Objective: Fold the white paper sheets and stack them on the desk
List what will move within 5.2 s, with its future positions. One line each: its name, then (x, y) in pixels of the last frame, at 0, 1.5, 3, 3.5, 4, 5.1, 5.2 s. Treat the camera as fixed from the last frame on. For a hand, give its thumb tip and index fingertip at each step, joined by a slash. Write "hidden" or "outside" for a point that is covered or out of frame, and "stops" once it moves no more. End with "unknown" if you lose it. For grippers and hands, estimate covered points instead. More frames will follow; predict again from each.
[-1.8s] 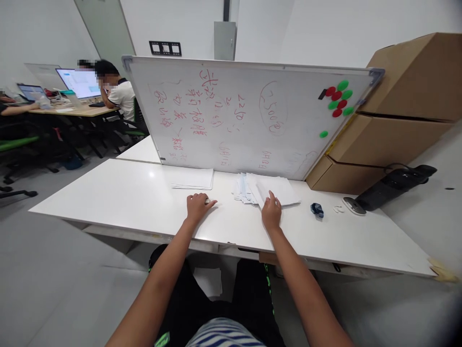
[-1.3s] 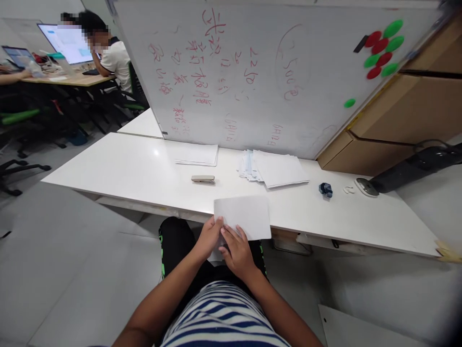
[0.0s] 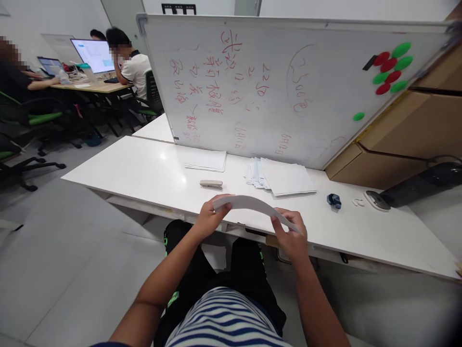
white paper sheets: (255, 205) (248, 226) (242, 215) (246, 225) (245, 221) (236, 224) (236, 224)
left hand: (230, 204)/(233, 198) (258, 254)/(256, 231) (248, 243)/(250, 229) (238, 224)/(239, 225) (242, 227)/(235, 229) (215, 222)/(215, 224) (205, 219)/(203, 223)
right hand: (272, 217)/(276, 215) (257, 241)/(252, 244) (249, 234)/(249, 235) (251, 235)/(248, 242) (251, 238)/(250, 244) (260, 231)/(250, 229) (255, 233)/(250, 229)

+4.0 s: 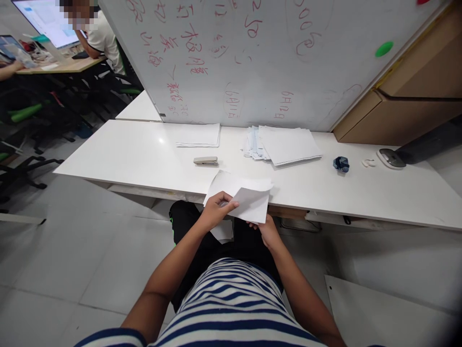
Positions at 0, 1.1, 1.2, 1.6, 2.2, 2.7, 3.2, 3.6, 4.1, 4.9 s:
white paper sheets: (242, 196) (233, 200) (233, 200) (231, 199) (228, 208) (228, 211) (239, 175) (242, 179) (240, 179) (245, 177)
left hand: (238, 202)/(231, 205) (211, 201)/(212, 202) (200, 198)/(199, 202) (200, 200)/(201, 205) (207, 201)/(210, 201) (211, 206)/(215, 206) (217, 182)/(215, 181) (221, 177)/(221, 182) (221, 179)/(221, 178) (211, 148)/(211, 146)
right hand: (249, 212)/(249, 217) (258, 204)/(249, 203) (253, 206)/(248, 203) (249, 208)/(247, 203) (248, 212)/(246, 208) (247, 213)/(245, 209) (259, 182)/(259, 179) (255, 182)/(256, 181) (255, 187)/(255, 186) (263, 177)/(261, 176)

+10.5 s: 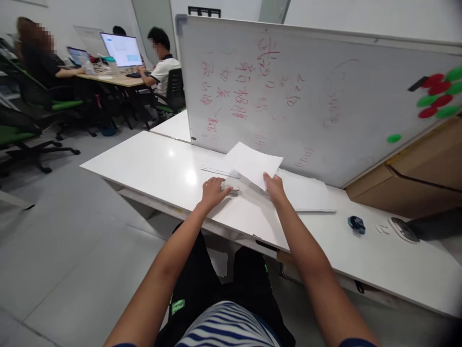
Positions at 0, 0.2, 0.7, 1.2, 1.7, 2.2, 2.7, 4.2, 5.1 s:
white paper sheets: (252, 164) (230, 160) (223, 165) stops
white paper sheets: hidden hidden hidden (307, 192) (313, 195) (317, 192) (270, 220) (261, 217) (265, 215)
left hand: (230, 187)/(225, 181) (225, 193)/(226, 188) (222, 193)/(221, 183) (222, 191)/(221, 184) (224, 191)/(221, 185) (245, 201)/(243, 189) (259, 223)/(259, 225) (248, 214)/(246, 211) (237, 188)/(235, 177)
right hand: (263, 173)/(261, 175) (239, 162)/(240, 164) (239, 165)/(250, 160) (287, 200)/(298, 197) (299, 202)/(296, 199) (296, 204)/(291, 195) (278, 239)/(301, 224) (274, 232)/(270, 229) (278, 226)/(276, 221)

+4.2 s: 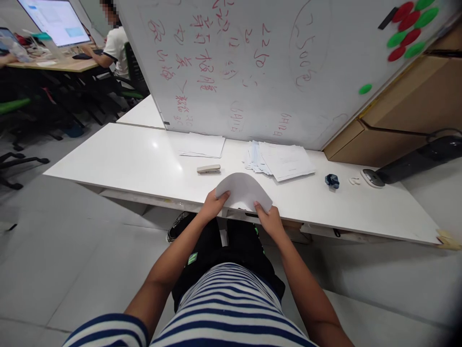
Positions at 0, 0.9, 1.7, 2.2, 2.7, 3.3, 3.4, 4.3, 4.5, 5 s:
left hand: (229, 191)/(229, 188) (216, 167)/(214, 157) (215, 165)/(216, 157) (216, 166)/(217, 160) (216, 167)/(218, 162) stops
right hand: (256, 202)/(254, 200) (259, 195)/(258, 192) (255, 193)/(254, 190) (254, 193)/(254, 192) stops

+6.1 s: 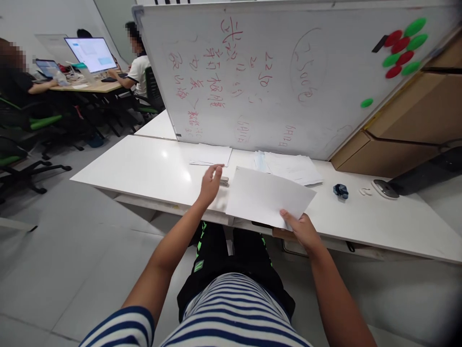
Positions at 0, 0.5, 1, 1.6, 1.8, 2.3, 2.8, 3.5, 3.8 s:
white paper sheets: (268, 199) (254, 191) (250, 195) (244, 186) (228, 161) (213, 156) stops
left hand: (220, 169)/(225, 166) (234, 193)/(235, 190) (227, 193)/(226, 191) (204, 185)/(203, 184) (201, 184)/(195, 177) (201, 184)/(195, 177) (201, 184)/(195, 177) (200, 184)/(193, 178) (211, 191)/(211, 185)
right hand: (281, 211)/(280, 207) (267, 200)/(266, 199) (266, 202)/(269, 196) (260, 190)/(262, 185) (242, 164)/(243, 160) (220, 156)/(225, 147) (275, 178)/(283, 169) (283, 182)/(281, 176) (271, 194)/(268, 180)

